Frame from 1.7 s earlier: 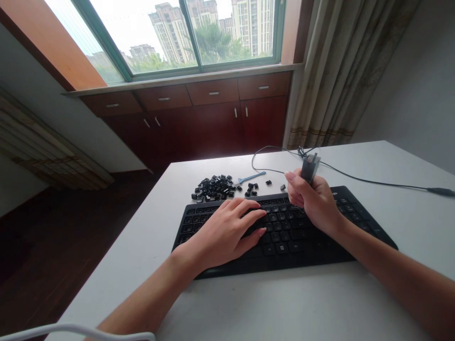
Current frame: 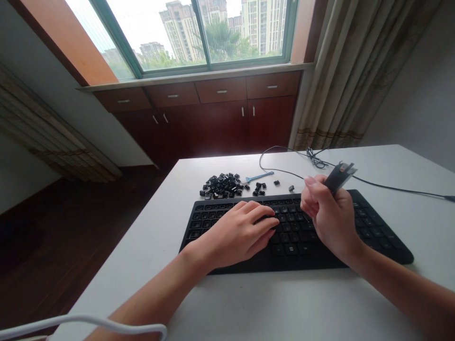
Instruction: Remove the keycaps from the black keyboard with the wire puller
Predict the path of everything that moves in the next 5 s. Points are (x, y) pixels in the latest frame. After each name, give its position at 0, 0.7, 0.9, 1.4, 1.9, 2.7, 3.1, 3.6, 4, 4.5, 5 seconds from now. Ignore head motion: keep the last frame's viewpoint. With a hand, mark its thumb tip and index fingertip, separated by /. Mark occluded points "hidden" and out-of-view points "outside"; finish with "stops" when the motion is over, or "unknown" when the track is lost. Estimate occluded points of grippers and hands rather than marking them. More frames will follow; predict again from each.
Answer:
wire keycap puller with dark handle: (329, 187) (328, 182) (326, 181) (318, 187) (288, 182) (288, 193) (270, 191) (277, 208) (285, 210) (285, 213) (271, 200)
left hand: (272, 233)/(281, 224) (257, 221)/(264, 212) (255, 221)/(261, 211) (256, 222)/(260, 213) (261, 229)/(262, 219) (263, 231)/(261, 226) (260, 230)/(259, 228) (272, 234)/(276, 207) (275, 235)/(283, 221) (284, 246)/(290, 218) (281, 234)/(289, 211)
right hand: (306, 178)/(319, 204) (306, 174)/(319, 198) (308, 174)/(316, 193) (305, 177)/(314, 195) (269, 174)/(283, 196) (267, 184)/(281, 206) (253, 186)/(266, 203) (254, 208)/(273, 227) (260, 208)/(278, 231) (260, 208)/(278, 233) (251, 194)/(271, 220)

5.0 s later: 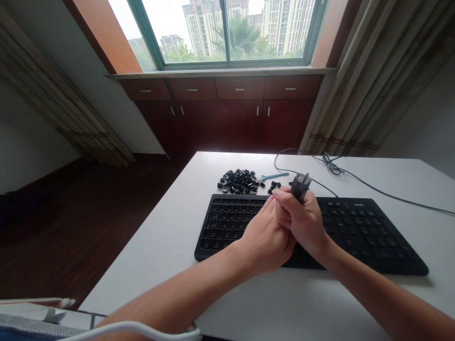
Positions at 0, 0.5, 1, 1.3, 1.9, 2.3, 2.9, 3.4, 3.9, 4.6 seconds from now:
wire keycap puller with dark handle: (296, 196) (309, 191) (306, 189) (302, 190) (299, 200) (315, 213) (339, 192) (327, 187) (326, 187) (302, 195)
black keycap: hidden hidden hidden hidden hidden hidden hidden (283, 216) (252, 185) hidden
left hand: (297, 231)/(306, 210) (303, 231)/(302, 201) (301, 232)/(300, 203) (302, 232)/(296, 198) (298, 233)/(298, 205) (294, 232)/(297, 205) (300, 230)/(291, 203) (287, 222)/(285, 222) (257, 187)/(258, 181) (276, 212)/(272, 211)
right hand: (277, 189)/(294, 215) (287, 185)/(303, 209) (287, 181)/(302, 205) (283, 183)/(295, 205) (275, 199)/(293, 219) (284, 204)/(301, 231) (314, 181)/(333, 205) (313, 175)/(326, 195) (309, 175)/(323, 195) (284, 186)/(295, 212)

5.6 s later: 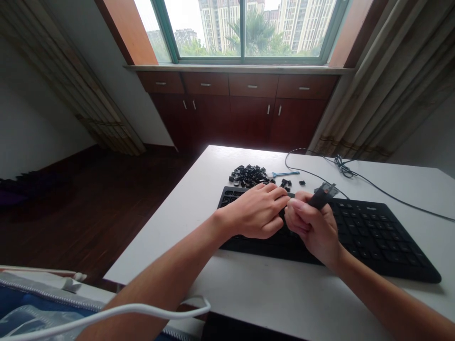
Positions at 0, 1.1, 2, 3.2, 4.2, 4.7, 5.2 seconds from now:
wire keycap puller with dark handle: (315, 203) (336, 205) (340, 186) (334, 184) (345, 184) stops
black keycap: hidden hidden hidden hidden hidden (302, 214) (285, 207)
left hand: (283, 218)/(291, 208) (307, 234)/(313, 206) (292, 230)/(289, 226) (297, 216)/(298, 211) (312, 221)/(315, 199) (306, 224)/(301, 212) (287, 209)/(288, 206)
right hand: (293, 200)/(308, 220) (305, 199)/(322, 225) (327, 174)/(342, 194) (315, 172)/(325, 195) (317, 176)/(334, 200) (327, 172)/(341, 191) (326, 171)/(338, 189)

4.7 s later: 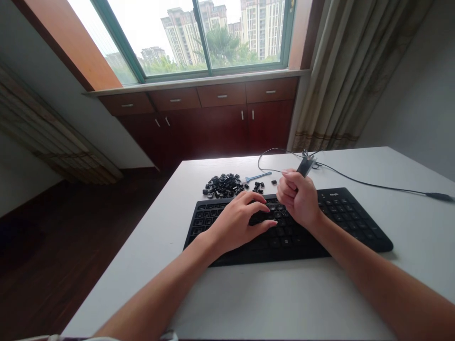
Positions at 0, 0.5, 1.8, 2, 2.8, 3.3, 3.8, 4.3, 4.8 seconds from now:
wire keycap puller with dark handle: (298, 179) (297, 178) (277, 177) (282, 177) (284, 180) (286, 178) (283, 176) (296, 181) (292, 173)
black keycap: (272, 215) (255, 212) hidden hidden hidden hidden hidden hidden hidden
left hand: (275, 224)/(271, 213) (256, 214)/(258, 210) (272, 222)/(280, 213) (278, 227)/(285, 218) (289, 234)/(287, 211) (289, 233)/(288, 210) (276, 217)/(268, 196) (279, 213)/(282, 196) (286, 218)/(276, 190)
right hand: (282, 172)/(297, 187) (281, 171)/(295, 186) (260, 175)/(276, 190) (264, 180)/(282, 190) (263, 182)/(282, 194) (267, 181)/(286, 191) (265, 178)/(283, 191) (270, 175)/(283, 196) (274, 168)/(291, 184)

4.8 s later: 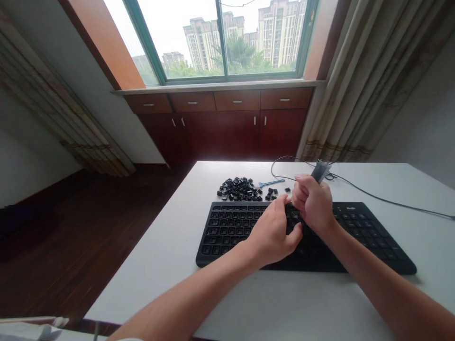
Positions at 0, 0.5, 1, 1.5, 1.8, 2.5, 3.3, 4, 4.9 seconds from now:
wire keycap puller with dark handle: (314, 182) (309, 188) (330, 173) (324, 179) (323, 180) (331, 195) (327, 189) (312, 205) (302, 221)
black keycap: hidden hidden hidden (288, 223) (281, 214) (251, 191) hidden hidden hidden
left hand: (303, 226)/(293, 197) (296, 224)/(294, 205) (304, 221)/(295, 202) (295, 230)/(290, 219) (284, 217)/(279, 214) (253, 191)/(253, 189) (289, 276)/(292, 218) (279, 267)/(283, 222) (278, 260)/(279, 248)
right hand: (295, 176)/(311, 193) (287, 184)/(302, 201) (296, 177)/(319, 196) (309, 173)/(323, 189) (306, 173)/(319, 189) (313, 186)/(324, 204) (317, 181)/(314, 193) (301, 198)/(304, 213) (288, 220)/(290, 235)

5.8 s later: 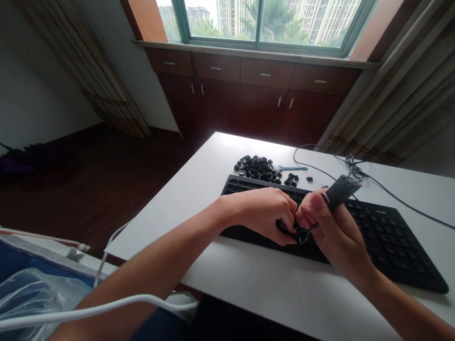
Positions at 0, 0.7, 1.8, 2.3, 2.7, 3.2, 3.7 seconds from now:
wire keycap puller with dark handle: (330, 201) (338, 212) (337, 207) (339, 222) (349, 218) (346, 212) (347, 198)
left hand: (292, 241)/(292, 243) (292, 243)/(295, 242) (295, 249)/(288, 231) (311, 246)/(323, 218) (313, 244)/(319, 216) (313, 245)/(319, 214) (320, 250)/(311, 212)
right hand: (316, 200)/(312, 215) (319, 207)/(318, 220) (311, 202)/(326, 226) (309, 204)/(319, 243) (318, 198)/(327, 239) (315, 194)/(326, 234) (318, 184)/(337, 221)

